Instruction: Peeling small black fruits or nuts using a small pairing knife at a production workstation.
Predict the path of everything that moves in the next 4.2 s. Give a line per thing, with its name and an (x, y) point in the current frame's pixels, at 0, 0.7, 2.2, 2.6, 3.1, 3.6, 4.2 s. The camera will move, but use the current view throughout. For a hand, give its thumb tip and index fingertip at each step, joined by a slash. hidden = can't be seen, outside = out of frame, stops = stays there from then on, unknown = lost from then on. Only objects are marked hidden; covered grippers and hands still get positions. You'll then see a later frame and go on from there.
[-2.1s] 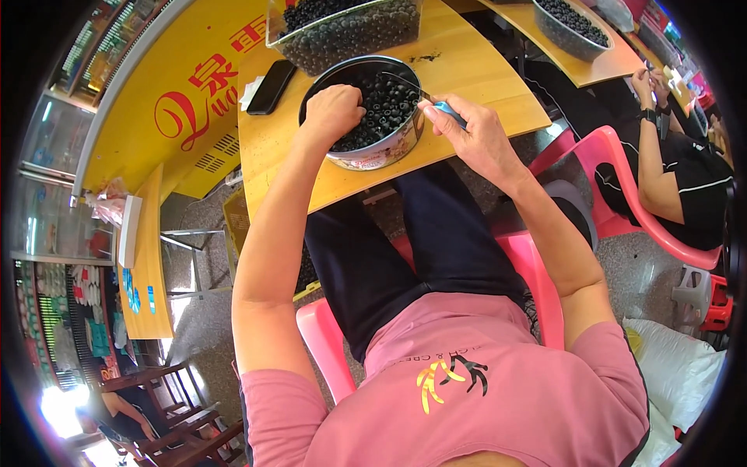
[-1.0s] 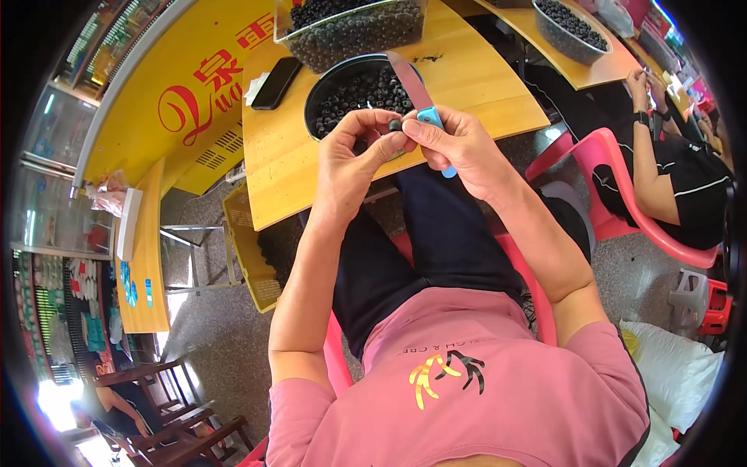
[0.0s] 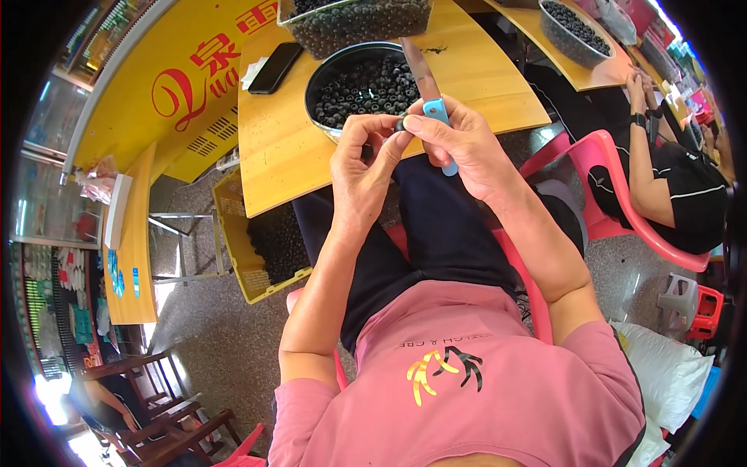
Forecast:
paring knife with blue handle: (432, 102) (414, 136) (421, 115) (459, 103) (471, 98) (479, 101) (467, 106)
small black fruit: (400, 125) (398, 128) (409, 153) hidden hidden hidden hidden
left hand: (408, 137)/(398, 127) (398, 139)/(393, 127) (413, 162)/(404, 149) (215, 186)/(210, 186) (312, 101)/(313, 93) (357, 97)/(357, 90) (361, 114)/(366, 101)
right hand: (415, 118)/(409, 117) (425, 144)/(422, 128) (415, 138)/(425, 146) (444, 121)/(443, 123) (458, 112)/(456, 114) (468, 114)/(465, 125) (456, 121)/(456, 132)

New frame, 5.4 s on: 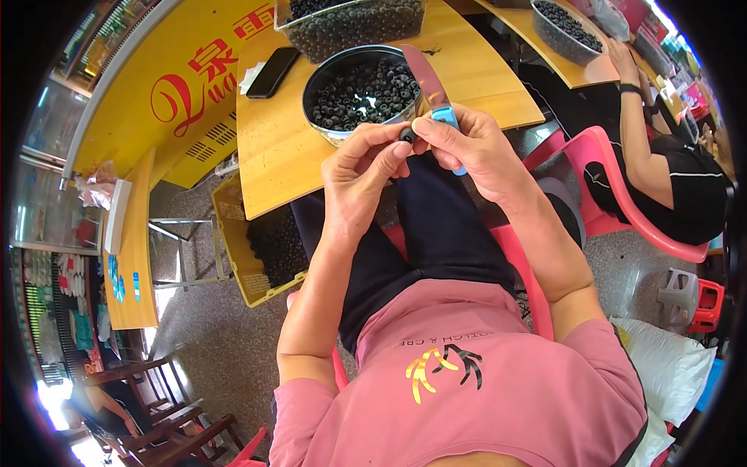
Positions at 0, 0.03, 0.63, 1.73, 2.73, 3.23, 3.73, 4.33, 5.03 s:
paring knife with blue handle: (440, 107) (440, 108) (421, 134) (447, 106) (450, 111) (453, 102) (459, 102) (454, 105) (429, 138)
small black fruit: hidden hidden hidden hidden (418, 121) (418, 126) (425, 126) (432, 136) (422, 133)
left hand: (406, 149)/(406, 129) (406, 149)/(405, 130) (396, 148)/(397, 133) (355, 84)/(350, 88) (420, 132)/(422, 109) (413, 133)/(409, 120) (419, 131)/(419, 124) (430, 144)/(429, 133) (421, 144)/(420, 131)
right hand: (422, 124)/(421, 135) (421, 124)/(421, 136) (423, 140)/(421, 129) (446, 118)/(448, 113) (441, 119)/(420, 133) (433, 125)/(427, 129) (440, 122)/(437, 129) (444, 123)/(442, 134) (451, 143)/(447, 129)

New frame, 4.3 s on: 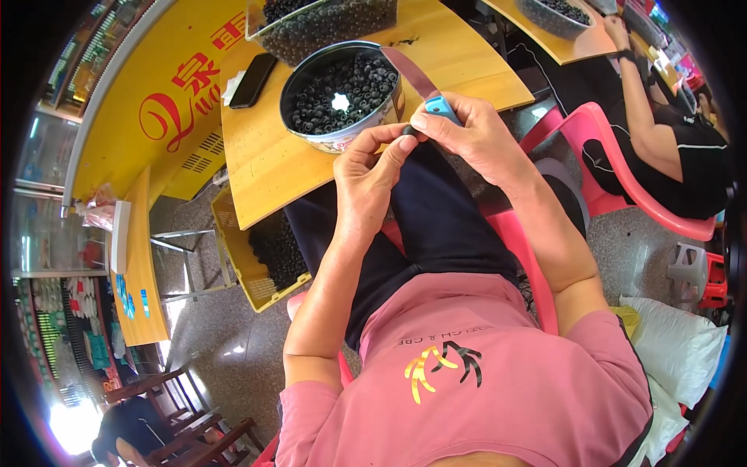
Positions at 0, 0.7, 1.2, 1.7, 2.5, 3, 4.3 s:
paring knife with blue handle: (430, 96) (407, 132) (406, 134) (461, 99) (465, 92) (468, 95) (440, 105)
small black fruit: (410, 131) (399, 129) (398, 129) (308, 168) hidden hidden hidden
left hand: (408, 139)/(407, 127) (398, 140)/(397, 126) (398, 140)/(395, 126) (299, 178)/(309, 173) (279, 128)/(280, 117) (339, 106)/(346, 95) (410, 147)/(402, 135)
right hand: (419, 115)/(420, 126) (431, 135)/(425, 121) (433, 135)/(420, 117) (455, 102)/(450, 90) (464, 104)/(459, 96) (468, 105)/(462, 96) (419, 127)/(418, 139)

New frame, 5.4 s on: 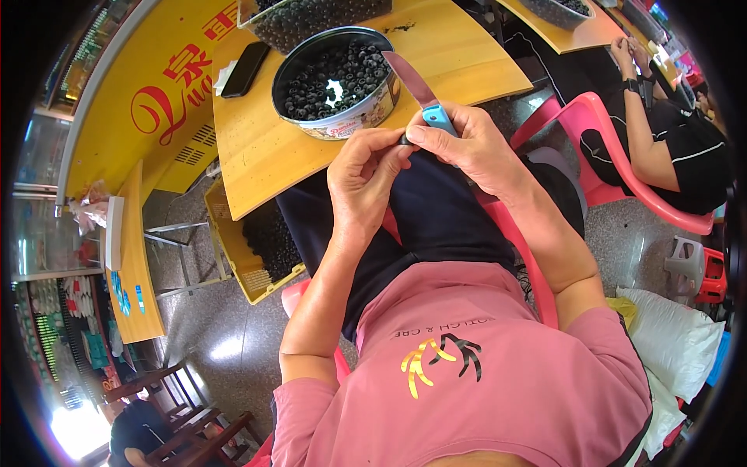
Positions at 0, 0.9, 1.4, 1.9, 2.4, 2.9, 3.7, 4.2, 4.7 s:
paring knife with blue handle: (428, 104) (413, 137) (461, 93) (466, 88) (477, 115) (453, 177) (478, 169) (482, 167) (485, 167)
small black fruit: (405, 139) (403, 130) (201, 215) (202, 222) hidden hidden hidden hidden hidden
left hand: (406, 152)/(403, 135) (404, 144)/(401, 130) (207, 217)/(200, 215) (208, 226)/(196, 221) (317, 206)/(324, 195) (395, 212)/(399, 204) (385, 217)/(388, 209) (394, 226)/(396, 219) (393, 226)/(395, 220)
right hand: (415, 129)/(412, 142) (433, 138)/(426, 121) (458, 101)/(463, 96) (462, 97)/(465, 92) (469, 124)/(468, 131) (441, 152)/(431, 183) (479, 138)/(457, 133) (476, 146)/(465, 132) (473, 163)/(466, 131)

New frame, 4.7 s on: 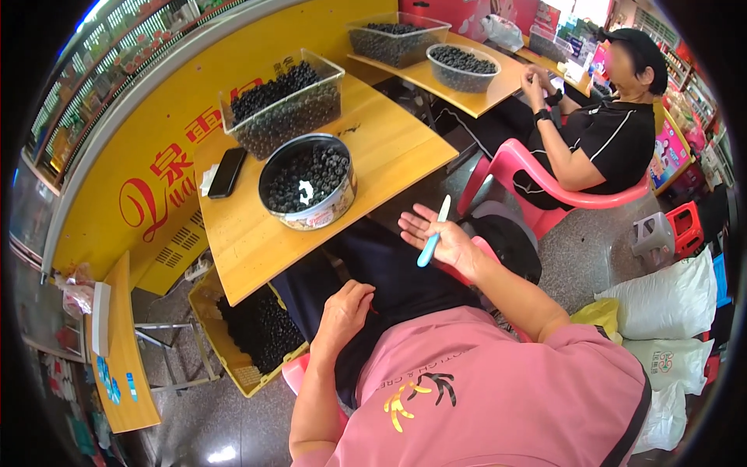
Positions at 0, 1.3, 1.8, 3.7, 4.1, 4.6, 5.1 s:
paring knife with blue handle: (435, 231) (423, 222) (421, 221) (421, 226) (421, 225) (429, 270) (414, 241)
left hand: (370, 295)/(371, 289) (375, 306)/(376, 299) (379, 309)/(379, 303) unknown
right hand: (425, 230)/(415, 206) (417, 225)/(424, 220) (417, 224)/(412, 211) (415, 227)/(419, 221) (415, 225)/(418, 223) (416, 270)/(408, 266) (419, 261)/(399, 259)

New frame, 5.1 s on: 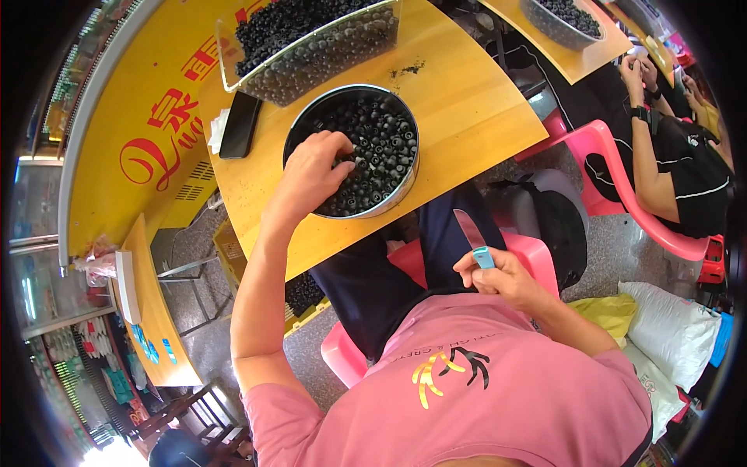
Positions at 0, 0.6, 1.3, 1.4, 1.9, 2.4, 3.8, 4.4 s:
paring knife with blue handle: (479, 248) (365, 86) (357, 82) (359, 82) (370, 114) (349, 150) (352, 118) (364, 116)
small black fruit: hidden (347, 149) (336, 142) (336, 142) (332, 143) (338, 141) (342, 164) (350, 159)
left hand: (350, 164)/(345, 154) (354, 160)/(346, 142) (343, 151)/(328, 138) (346, 153)/(331, 139) (333, 153)/(327, 145) (339, 150)/(335, 142) (337, 171)/(337, 157) (356, 168)/(345, 155)
right hand: (479, 274)/(458, 265) (346, 137)/(350, 138) (343, 124)/(343, 133) (346, 123)/(347, 132) (371, 127)/(352, 107) (382, 152)/(359, 132) (383, 132)/(362, 107) (352, 149)/(358, 157)

